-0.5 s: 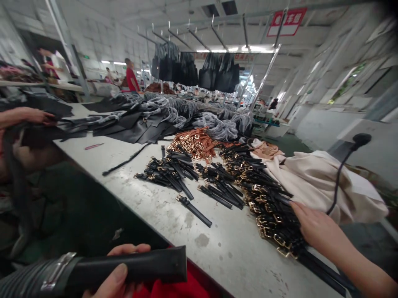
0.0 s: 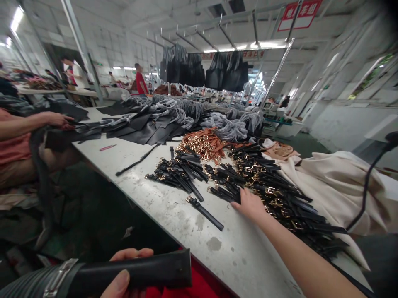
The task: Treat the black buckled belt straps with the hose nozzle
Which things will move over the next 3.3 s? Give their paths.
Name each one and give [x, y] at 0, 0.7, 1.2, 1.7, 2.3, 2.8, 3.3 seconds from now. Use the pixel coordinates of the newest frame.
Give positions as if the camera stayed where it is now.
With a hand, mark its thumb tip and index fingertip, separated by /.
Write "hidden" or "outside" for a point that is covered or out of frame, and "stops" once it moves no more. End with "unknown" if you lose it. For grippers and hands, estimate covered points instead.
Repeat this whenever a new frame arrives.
black hose nozzle with gray ribbed hose: hidden [136, 257] [141, 245] [158, 232] [186, 215] [179, 219] [170, 228]
black strap with gold buckle: [205, 213] [197, 210] [206, 230] stops
right hand: [233, 201]/[239, 191] [196, 214]/[196, 210] [201, 231]/[195, 226] [205, 234]/[199, 228] [207, 230]/[201, 215] [208, 229]/[200, 216] [208, 229]/[200, 218]

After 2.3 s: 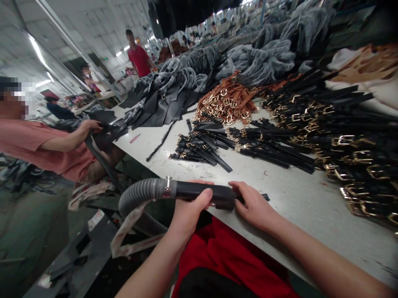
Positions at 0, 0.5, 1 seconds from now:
black hose nozzle with gray ribbed hose: [204, 194] [196, 199] [189, 208]
left hand: [208, 189]/[206, 186] [207, 196]/[202, 191] [190, 203]/[187, 197]

